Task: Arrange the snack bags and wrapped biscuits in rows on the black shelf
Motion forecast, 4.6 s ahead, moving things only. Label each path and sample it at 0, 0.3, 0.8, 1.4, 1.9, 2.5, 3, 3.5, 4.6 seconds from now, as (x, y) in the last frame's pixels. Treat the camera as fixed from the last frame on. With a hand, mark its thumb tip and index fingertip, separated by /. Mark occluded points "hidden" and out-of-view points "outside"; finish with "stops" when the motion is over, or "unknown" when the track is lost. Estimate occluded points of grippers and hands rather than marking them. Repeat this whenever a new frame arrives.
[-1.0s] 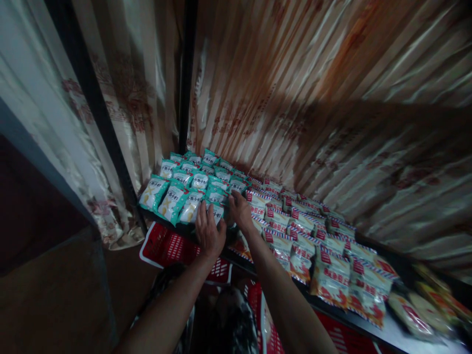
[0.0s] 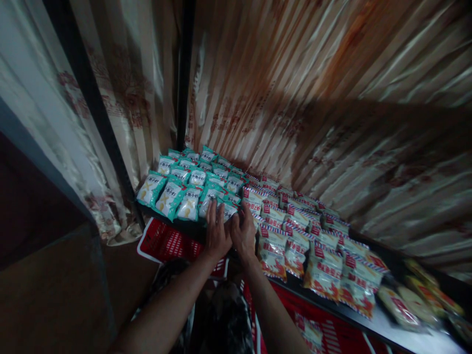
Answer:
white and orange striped snack bag: hidden hidden (253, 236) (249, 231) (251, 230) (252, 228) (255, 224) stops
left hand: (230, 222)/(224, 205) (221, 221)/(219, 207) (222, 219)/(217, 206) (225, 220)/(221, 206) (224, 220)/(221, 207) (224, 219)/(221, 206) (224, 219)/(221, 207) (224, 219)/(221, 207) (220, 219)/(221, 206)
right hand: (238, 214)/(242, 202) (236, 215)/(240, 204) (237, 219)/(242, 206) (239, 243)/(244, 230) (241, 238)/(248, 226) (242, 236)/(252, 224) (253, 234)/(262, 224) (243, 226)/(256, 218) (251, 226)/(258, 218)

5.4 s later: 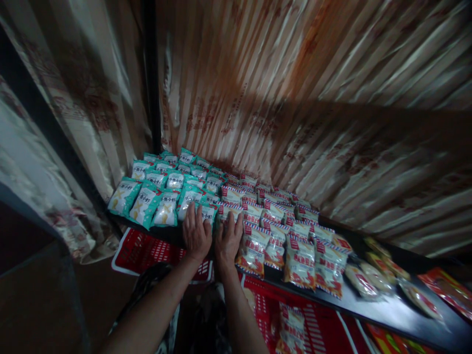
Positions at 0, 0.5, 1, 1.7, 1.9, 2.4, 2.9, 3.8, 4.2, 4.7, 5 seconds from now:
white and orange striped snack bag: (253, 249) (253, 249) (251, 246) (253, 244) (254, 244) (254, 237) stops
left hand: (207, 220)/(201, 206) (209, 221)/(206, 207) (228, 241)/(235, 226) (239, 252)/(243, 245) (239, 250)/(244, 244) (240, 248)/(249, 239) (239, 249)/(247, 240) (238, 245)/(245, 236) (250, 253)/(258, 243) (247, 253)/(258, 241) (256, 258)/(262, 241)
right hand: (223, 224)/(230, 213) (223, 226)/(232, 213) (253, 253)/(264, 241) (256, 261)/(265, 251) (257, 262)/(266, 251) (259, 249)/(265, 239) (256, 250)/(262, 237) (252, 251)/(263, 240) (256, 256)/(262, 243) (267, 252)/(273, 240) (271, 250)/(276, 238)

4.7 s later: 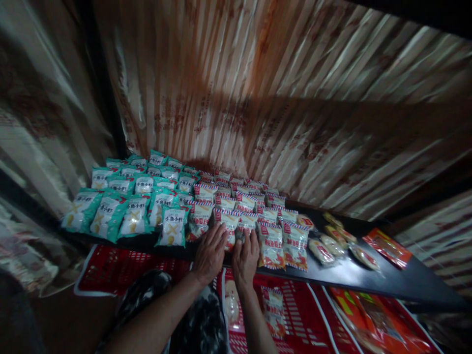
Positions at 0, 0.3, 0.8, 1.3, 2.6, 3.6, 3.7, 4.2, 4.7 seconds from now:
left hand: (221, 245)/(230, 232) (229, 249)/(234, 232) stops
right hand: (240, 241)/(245, 229) (243, 238)/(248, 226) (239, 202)/(241, 195) (238, 201)/(238, 196) (221, 184)/(220, 184) (221, 182)/(221, 183) (223, 181)/(223, 182) (225, 181)/(224, 183) (221, 198)/(221, 204)

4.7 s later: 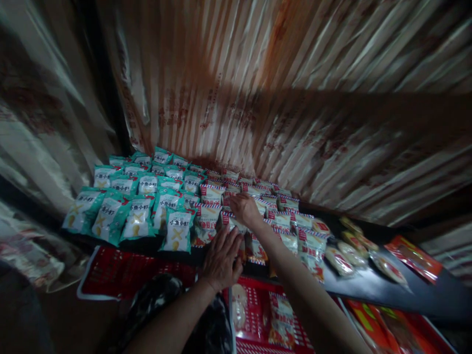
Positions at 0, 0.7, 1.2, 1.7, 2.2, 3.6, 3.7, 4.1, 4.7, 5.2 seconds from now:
right hand: (229, 200)/(228, 206) (256, 246)/(254, 236) (255, 247)/(252, 235) (269, 241)/(269, 227) (253, 216)/(252, 209) (290, 257)/(294, 245) (285, 254)/(291, 244) (284, 250)/(294, 240) (283, 247)/(295, 235) (286, 244)/(295, 234)

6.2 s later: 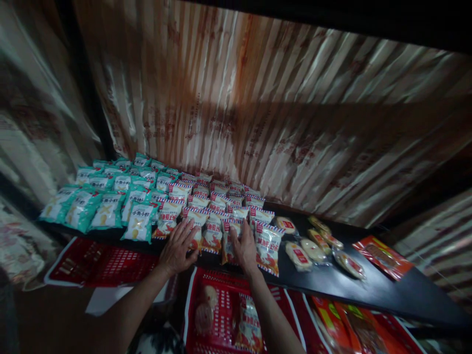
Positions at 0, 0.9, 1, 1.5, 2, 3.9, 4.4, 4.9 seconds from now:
white and orange striped snack bag: (233, 241) (230, 240) (230, 240) (233, 240) (232, 240) (237, 233) (236, 231) (236, 229)
left hand: (194, 247)/(199, 226) (195, 247)/(197, 227) (195, 247)/(197, 227) (195, 247)/(198, 227) (195, 247)/(199, 226) (247, 255)/(253, 237) (244, 252)/(248, 239) (244, 252)/(251, 236)
right hand: (233, 228)/(242, 218) (231, 227)/(239, 218) (232, 227)/(239, 218) (231, 227)/(238, 218) (231, 227)/(238, 218) (235, 188)/(237, 184) (231, 191)/(229, 188) (242, 180)/(239, 183)

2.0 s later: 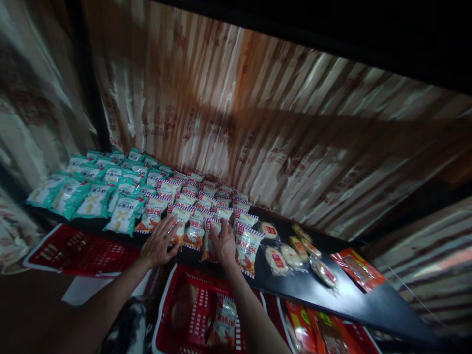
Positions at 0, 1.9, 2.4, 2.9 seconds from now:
left hand: (177, 243)/(182, 223) (225, 255)/(232, 238) (223, 251)/(228, 239) (222, 251)/(230, 237)
right hand: (214, 227)/(223, 220) (223, 190)/(225, 187) (219, 193)/(218, 190) (230, 184)/(229, 186)

